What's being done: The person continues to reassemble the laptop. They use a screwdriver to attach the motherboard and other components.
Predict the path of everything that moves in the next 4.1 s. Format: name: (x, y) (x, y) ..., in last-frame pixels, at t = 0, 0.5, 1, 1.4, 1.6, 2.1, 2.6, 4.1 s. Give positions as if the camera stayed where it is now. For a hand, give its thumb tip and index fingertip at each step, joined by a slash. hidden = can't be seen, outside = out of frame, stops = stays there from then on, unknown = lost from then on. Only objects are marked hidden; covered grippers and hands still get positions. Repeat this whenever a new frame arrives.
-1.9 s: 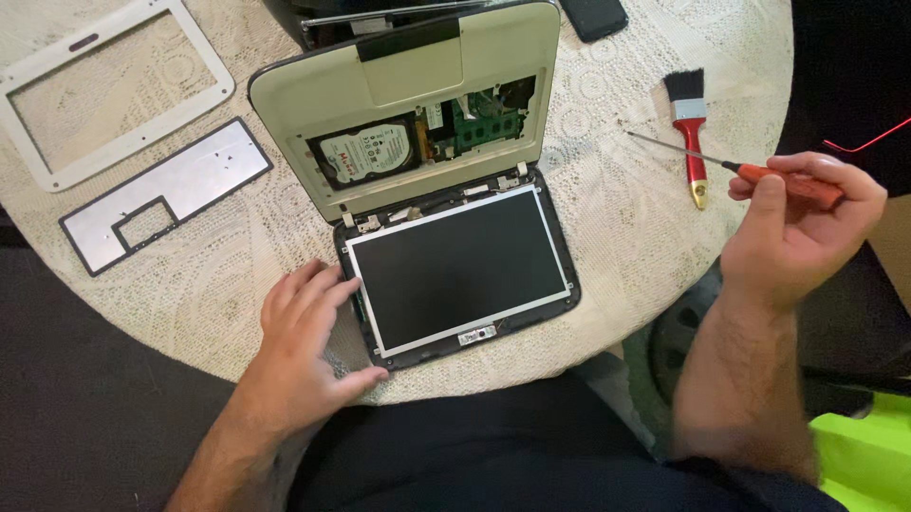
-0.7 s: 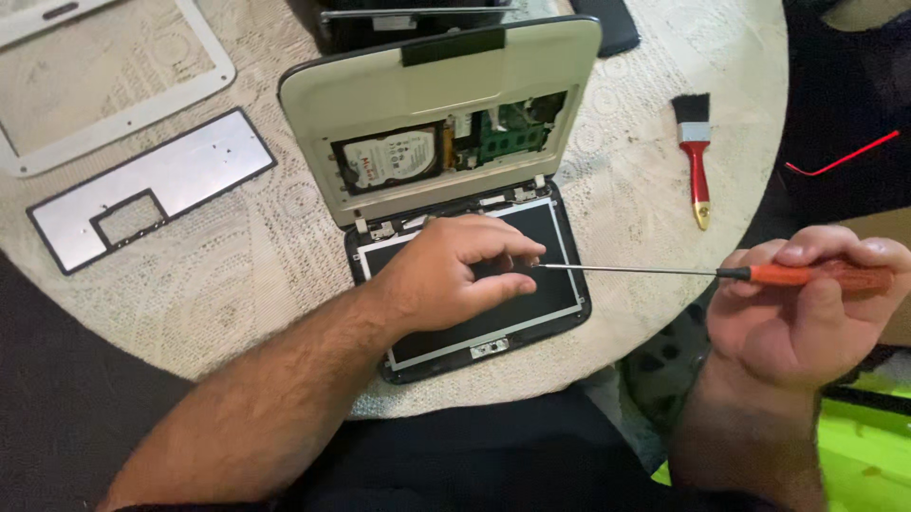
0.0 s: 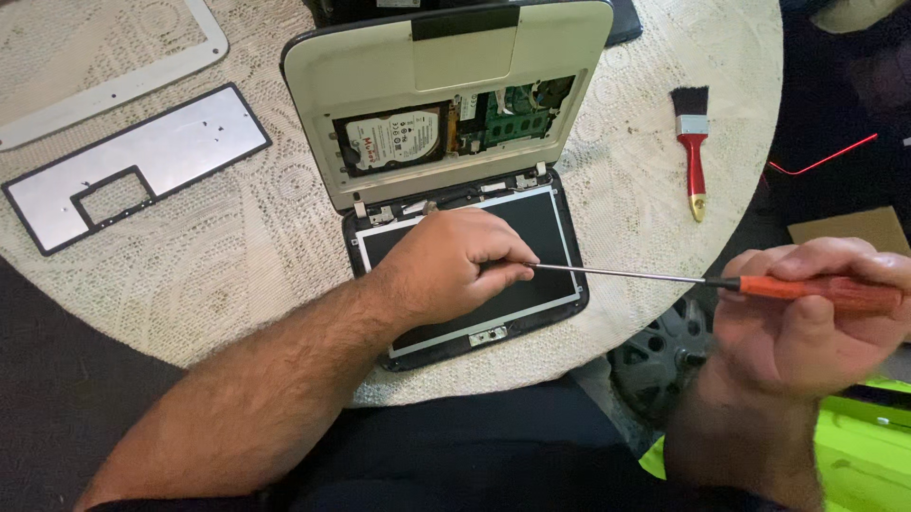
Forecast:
orange-handled screwdriver: (743, 284) (746, 297) (729, 299) (725, 302) (721, 302) (721, 304) (715, 308) (747, 327)
left hand: (529, 274)/(534, 270) (532, 282)/(522, 278) (531, 291)/(517, 283) (530, 290)/(514, 283) (529, 291)/(512, 282) (529, 291)/(514, 285) (530, 292)/(510, 287) (525, 332)/(552, 302)
right hand: (811, 309)/(867, 267) (816, 322)/(873, 284) (791, 319)/(855, 286) (789, 320)/(851, 289) (783, 324)/(849, 288) (787, 325)/(848, 295) (766, 326)/(902, 298) (790, 340)/(786, 326)

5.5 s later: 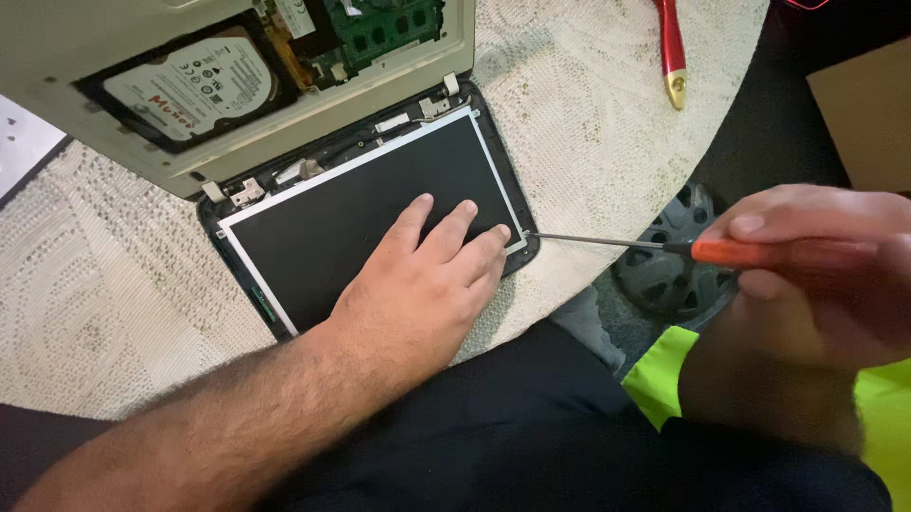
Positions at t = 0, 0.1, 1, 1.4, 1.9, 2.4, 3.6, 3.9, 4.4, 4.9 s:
orange-handled screwdriver: (706, 250) (704, 250) (654, 268) (672, 273) (666, 267) (645, 249) (659, 232) (644, 236) (650, 237) (638, 252)
left hand: (469, 292)/(498, 257) (476, 289)/(499, 259) (494, 309)/(516, 244) (494, 310)/(515, 256) (495, 312)/(515, 252) (491, 301)/(516, 251) (492, 312)/(514, 252) (485, 311)/(509, 258) (482, 315)/(510, 258) (475, 322)/(502, 264)
right hand: (743, 253)/(754, 237) (734, 253)/(761, 227) (653, 294)/(732, 251) (706, 300)/(820, 270) (660, 261)/(807, 258) (705, 267)/(808, 225) (666, 214)/(754, 215) (641, 235)/(673, 205) (627, 251)/(664, 200) (626, 243)/(640, 255)

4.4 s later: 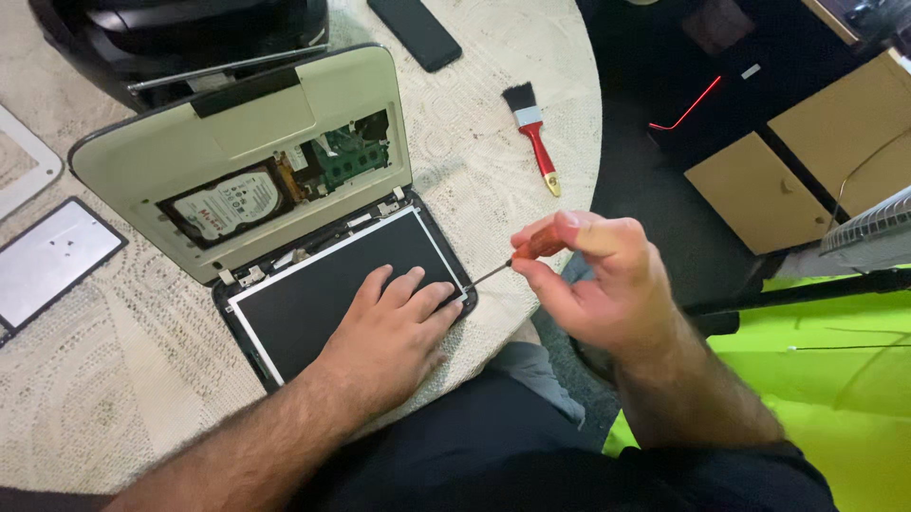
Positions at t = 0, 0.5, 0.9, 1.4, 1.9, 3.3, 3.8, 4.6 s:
orange-handled screwdriver: (522, 253) (520, 265) (577, 252) (588, 139) (554, 132) (451, 257) stops
left hand: (442, 358)/(457, 307) (437, 362)/(451, 312) (359, 400)/(361, 361) (326, 391)/(317, 368) (325, 390)/(317, 371) (290, 350)/(296, 338) (296, 353)/(297, 350) (294, 357)/(294, 364)
right hand: (515, 267)/(521, 228) (512, 261)/(522, 267) (593, 256)/(669, 227) (616, 141)/(660, 138) (578, 136)/(605, 125) (478, 238)/(497, 215) (485, 237)/(499, 214) (486, 240)/(502, 216)

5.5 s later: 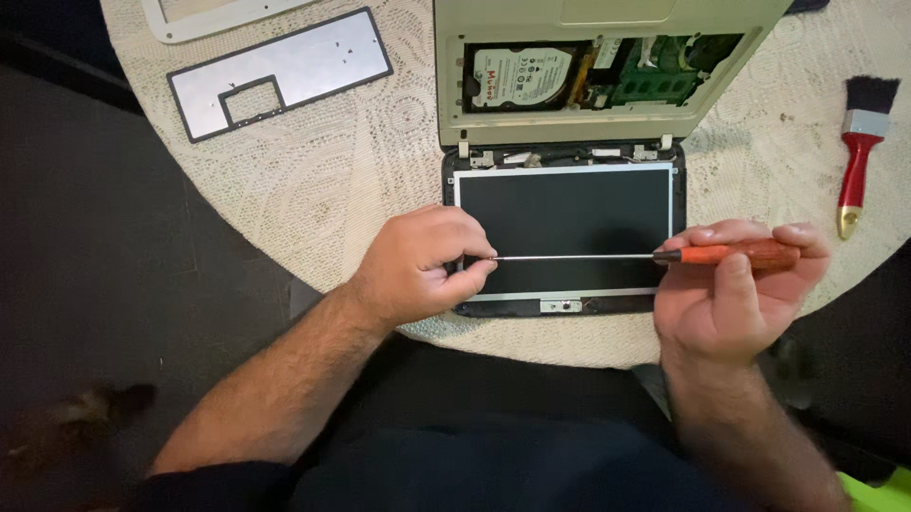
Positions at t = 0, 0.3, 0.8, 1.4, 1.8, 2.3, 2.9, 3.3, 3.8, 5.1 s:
orange-handled screwdriver: (678, 256) (680, 258) (686, 257) (683, 259) (680, 259) (698, 260) (592, 153) (540, 141) (526, 138) (418, 135)
left hand: (491, 258)/(489, 262) (497, 263)/(499, 266) (501, 265)/(503, 262) (501, 267)/(501, 263) (499, 266)/(500, 264) (481, 293)/(467, 234) (480, 311)/(456, 213) stops
right hand: (732, 249)/(781, 236) (731, 250)/(801, 232) (747, 247)/(801, 234) (739, 250)/(799, 238) (737, 255)/(806, 239) (771, 263)/(840, 234) (660, 161)/(729, 77) (577, 133)/(618, 72) (571, 134)/(604, 56) (473, 169)/(439, 69)

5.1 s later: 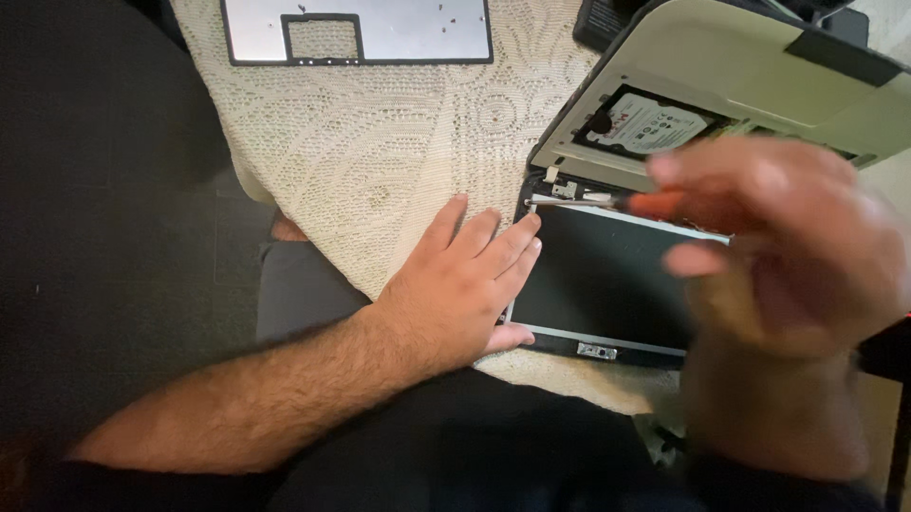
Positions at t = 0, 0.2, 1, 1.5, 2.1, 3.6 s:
orange-handled screwdriver: (641, 205) (612, 205) (636, 204) (689, 215) (742, 222) (658, 197)
left hand: (525, 340)/(532, 241) (525, 340)/(534, 241) (527, 342)/(534, 242) (532, 281)/(510, 179) (539, 253)/(519, 237) (528, 249)/(507, 237)
right hand: (676, 254)/(756, 172) (664, 228)/(700, 175) (679, 203)/(744, 186) (653, 206)/(725, 241) (673, 229)/(792, 230) (643, 173)/(686, 225)

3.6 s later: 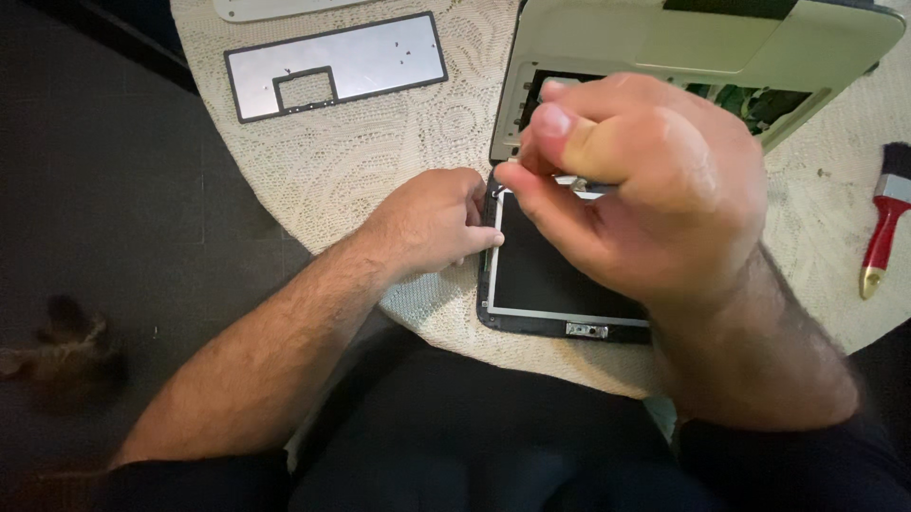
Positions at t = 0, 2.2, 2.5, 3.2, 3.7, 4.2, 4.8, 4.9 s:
orange-handled screwdriver: (531, 158) outside (829, 293) (755, 287) (747, 286) (753, 285) (765, 295) (771, 295)
white screen bezel: (285, 6) (285, 6) (285, 6) (285, 6) (285, 6) outside outside (377, 95)
left hand: (497, 238)/(477, 229) (493, 233)/(489, 194) (490, 239)/(487, 177) (466, 244)/(460, 193) outside (265, 14)/(248, 4) (123, 73)/(129, 71) (225, 237)/(210, 210)
right hand: (512, 139)/(564, 178) outside (800, 319)/(789, 330) (741, 318)/(745, 304) (736, 323)/(742, 305) (738, 318)/(740, 309) (732, 327)/(752, 307) (741, 329)/(763, 312)

